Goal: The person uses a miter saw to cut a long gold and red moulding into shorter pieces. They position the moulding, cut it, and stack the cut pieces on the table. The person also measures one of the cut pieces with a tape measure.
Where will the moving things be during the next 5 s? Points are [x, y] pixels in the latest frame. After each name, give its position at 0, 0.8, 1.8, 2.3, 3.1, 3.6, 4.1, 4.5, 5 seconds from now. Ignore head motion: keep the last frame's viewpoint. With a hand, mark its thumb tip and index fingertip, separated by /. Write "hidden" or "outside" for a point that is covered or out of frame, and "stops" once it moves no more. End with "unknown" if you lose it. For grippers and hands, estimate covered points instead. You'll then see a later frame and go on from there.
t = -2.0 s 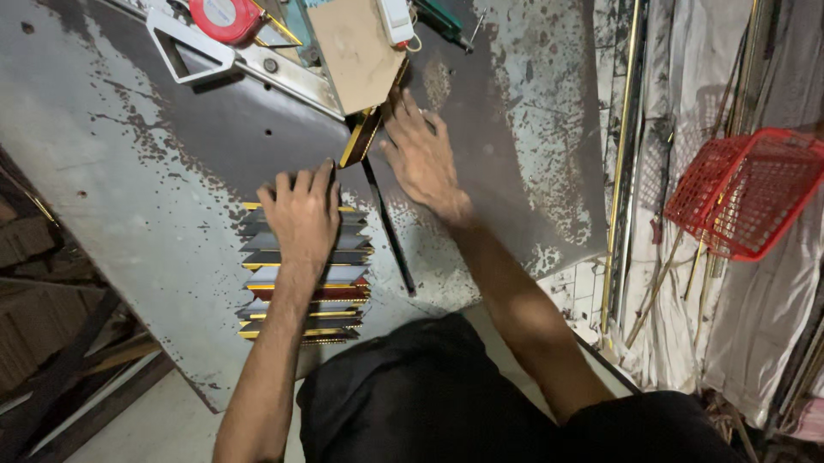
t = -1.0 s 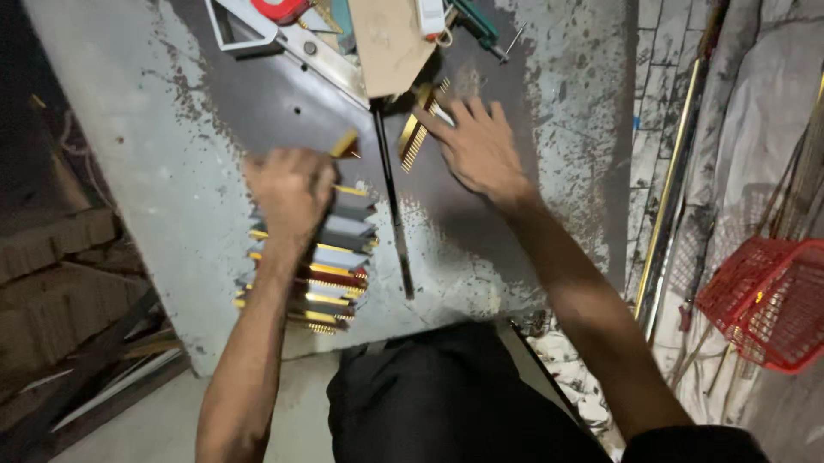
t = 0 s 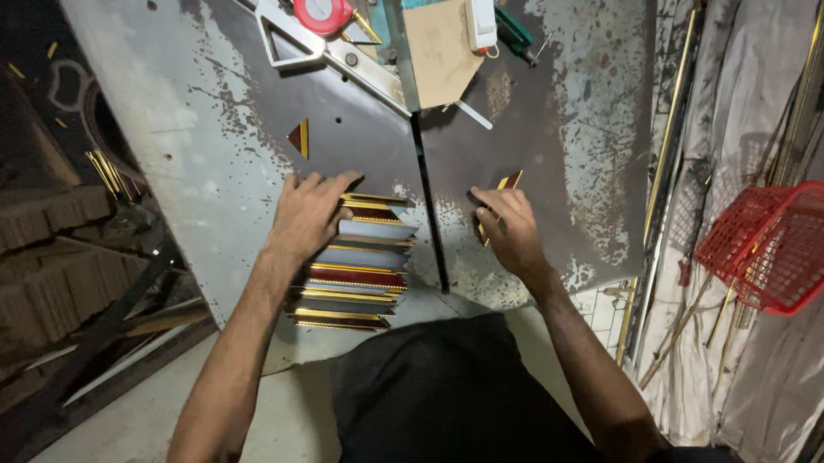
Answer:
gold and red moulding piece: [500, 203] [515, 203] [515, 203] [515, 203] [503, 213] [540, 257] stops
gold and red moulding piece: [367, 199] [450, 138] [443, 127] [446, 127] [489, 196] [523, 255] stops
gold and red moulding piece: [367, 213] [367, 213] [367, 213] [367, 213] [366, 188] [439, 261] [454, 192] [445, 178] [468, 179]
left hand: [343, 208]/[352, 180] [385, 191]/[382, 179] [399, 172]/[392, 169] [399, 169]/[394, 163] [344, 193]/[342, 169] [416, 255]/[427, 238] [408, 230]/[402, 223] [410, 213]/[403, 208] [370, 203]/[362, 197]
right hand: [482, 211]/[479, 191] [448, 140]/[457, 111] [452, 137]/[451, 119] [458, 133]/[452, 112] [494, 213]/[481, 184] [456, 245]/[455, 242] [449, 200]/[466, 170] [464, 178]/[464, 158] [483, 195]/[469, 158]

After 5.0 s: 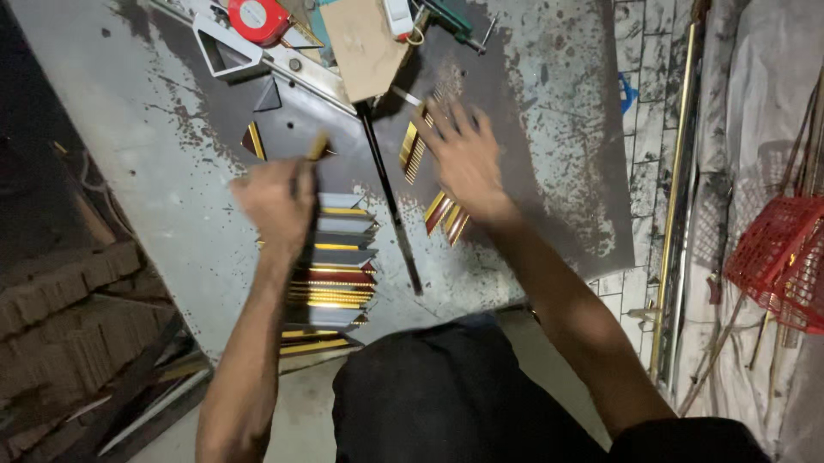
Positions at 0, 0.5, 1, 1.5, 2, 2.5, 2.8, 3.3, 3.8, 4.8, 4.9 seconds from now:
gold and red moulding piece: [418, 139] [460, 173] [472, 169] hidden hidden hidden hidden hidden hidden hidden hidden
gold and red moulding piece: [332, 202] [362, 193] [393, 155] [392, 136] [381, 128] [456, 165] [468, 175] hidden hidden hidden hidden
gold and red moulding piece: hidden hidden hidden hidden hidden [339, 199] [352, 215] [420, 204] [384, 143] [433, 151] [436, 149]
left hand: [317, 169]/[309, 164] [335, 189]/[334, 186] [364, 191]/[357, 178] [362, 175]/[358, 166] [346, 172]/[342, 168] [316, 202]/[322, 190] [332, 230]/[329, 217] [403, 203]/[401, 200] [360, 192]/[354, 176] [259, 182]/[254, 178] [256, 172]/[241, 158]
right hand: [439, 157]/[417, 116] [443, 215]/[442, 183] [393, 133]/[411, 100] [395, 117]/[411, 91] [395, 117]/[398, 87] [461, 180]/[461, 143] [478, 199]/[484, 161] [424, 198]/[417, 184] [391, 146]/[406, 111] [447, 169]/[435, 140] [447, 169]/[436, 137]

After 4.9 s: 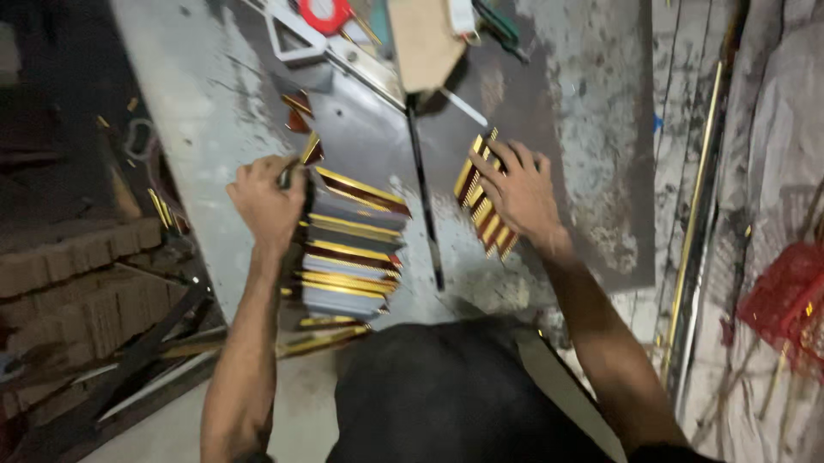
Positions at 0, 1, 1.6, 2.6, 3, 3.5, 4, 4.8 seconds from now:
gold and red moulding piece: [472, 165] [493, 178] [493, 178] [493, 178] hidden hidden hidden hidden
gold and red moulding piece: [360, 192] [360, 192] [379, 194] [432, 149] [439, 142] [429, 144] [473, 149] hidden
left hand: [304, 170]/[292, 155] [158, 84]/[142, 70] [356, 195]/[356, 183] [410, 182]/[399, 173] [402, 185]/[401, 173] [391, 180]/[389, 179] [278, 177]/[270, 171] [249, 228]/[252, 215]
right hand: [482, 185]/[475, 154] [524, 190]/[531, 156] [519, 196]/[518, 176] [433, 188]/[441, 153] [458, 163]/[456, 137] [460, 161]/[449, 130] [487, 163]/[477, 131] [360, 84]/[330, 60]

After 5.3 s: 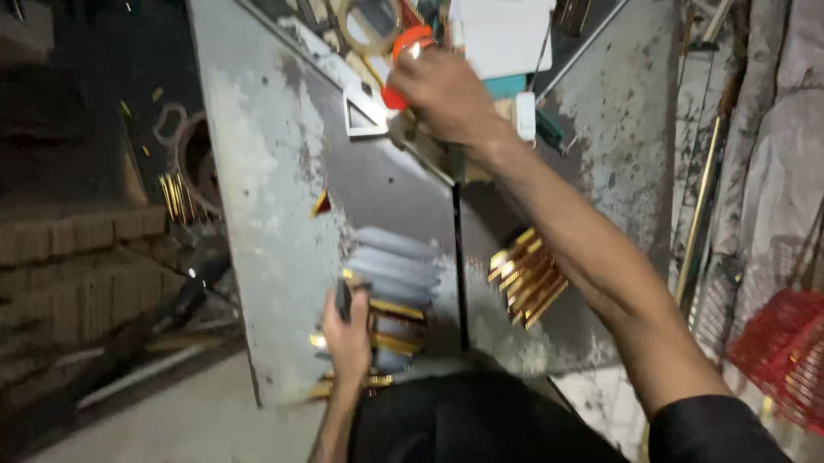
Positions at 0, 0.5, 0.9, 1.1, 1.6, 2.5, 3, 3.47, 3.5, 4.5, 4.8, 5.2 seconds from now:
red tape measure: [397, 90] [430, 313] [469, 357] [470, 376] [469, 394] [482, 391] [464, 251] [491, 381] [490, 383] [486, 389] [481, 403] [480, 391]
dark-backed mitered moulding pieces: [344, 300] [383, 280] [322, 283] [327, 305] [309, 331] [305, 339] [330, 317] [317, 306] [320, 308] [319, 347] [307, 354] [295, 354]
left hand: [358, 293]/[367, 282] [404, 283]/[393, 290] [265, 278]/[302, 249] [251, 329]/[301, 276] [233, 368]/[268, 310] [223, 363]/[257, 322] [292, 315]/[306, 293] [248, 322]/[272, 285] [248, 324]/[275, 285] [277, 388]/[284, 316] [217, 401]/[244, 334] [206, 395]/[231, 329]
right hand: [409, 110]/[398, 89] [432, 303]/[427, 283] [437, 354]/[434, 338] [434, 375]/[431, 354] [434, 380]/[438, 361] [443, 392]/[451, 368] [429, 263]/[434, 211] [451, 377]/[446, 357] [453, 379]/[448, 359] [451, 396]/[441, 372] [442, 393]/[441, 370] [444, 401]/[441, 370]

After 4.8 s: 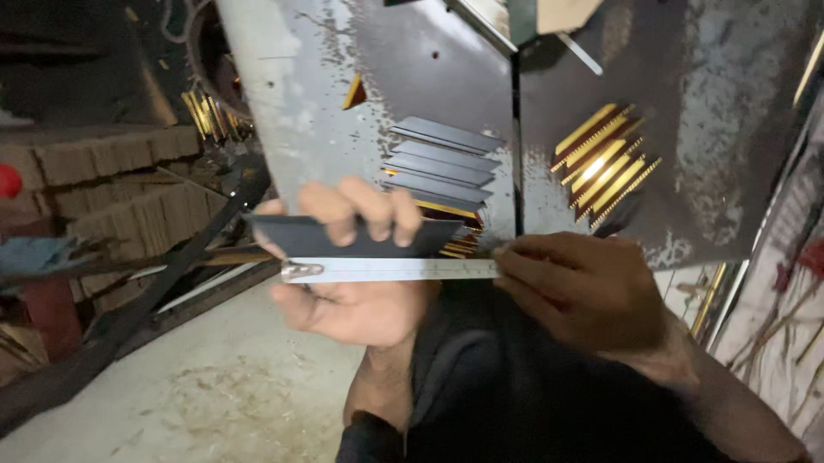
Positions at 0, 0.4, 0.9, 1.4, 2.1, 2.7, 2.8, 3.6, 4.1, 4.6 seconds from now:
red tape measure: [547, 291] [553, 275] [557, 283] [555, 269] [424, 87] [481, 126] [468, 81] outside stops
dark-backed mitered moulding pieces: [354, 237] [340, 241] [338, 246] [362, 231] [307, 202] [342, 185] [341, 187] [480, 197] hidden hidden
left hand: [263, 285]/[282, 214] [252, 282]/[267, 212] [260, 277]/[277, 230] [276, 271]/[292, 211] [328, 169]/[318, 158] [367, 157]/[352, 129] [362, 171]/[352, 146] [514, 198]/[490, 178] [604, 178]/[578, 141] [509, 266]/[522, 243]
right hand: [501, 283]/[500, 259] [506, 289]/[504, 256] [504, 299]/[508, 261] [505, 279]/[508, 250] [414, 109]/[385, 20] [447, 144]/[451, 46] [446, 94]/[445, 3] [588, 198]/[573, 173] [618, 199]/[642, 187] [626, 196]/[643, 181]

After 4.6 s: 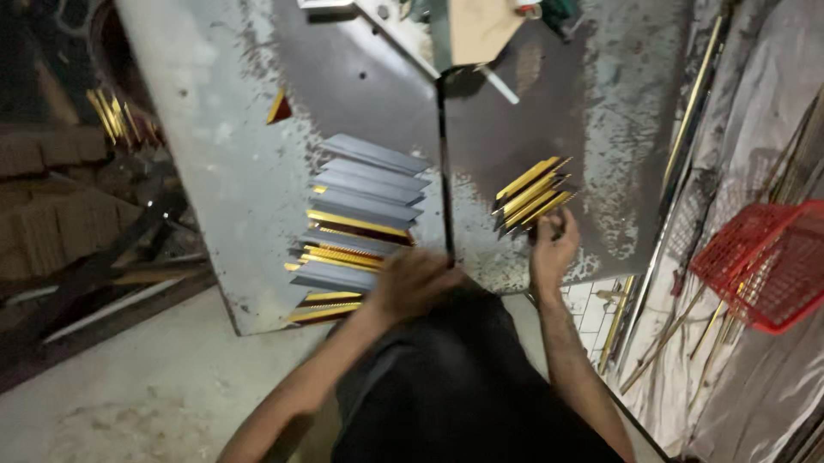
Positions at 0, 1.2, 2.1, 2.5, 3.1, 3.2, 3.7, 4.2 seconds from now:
gold and red moulding piece: hidden [452, 169] [449, 119] [441, 121] [501, 159] [506, 157] hidden hidden
gold and red moulding piece: hidden [400, 190] [400, 190] [400, 190] [383, 158] [380, 160] [451, 137] [445, 110]
left hand: [441, 281]/[452, 259] [361, 289]/[354, 282] [406, 169]/[405, 146] [411, 148]/[404, 143] [357, 159]/[356, 131] [356, 154]/[364, 134] [424, 178]/[421, 159] [403, 152]/[401, 141]
right hand: [544, 216]/[559, 203] [482, 166]/[472, 155] [483, 124]/[470, 91] [487, 133]/[470, 100] [521, 176]/[498, 151] [521, 175]/[506, 142] [480, 129]/[483, 104] [464, 112]/[471, 87]

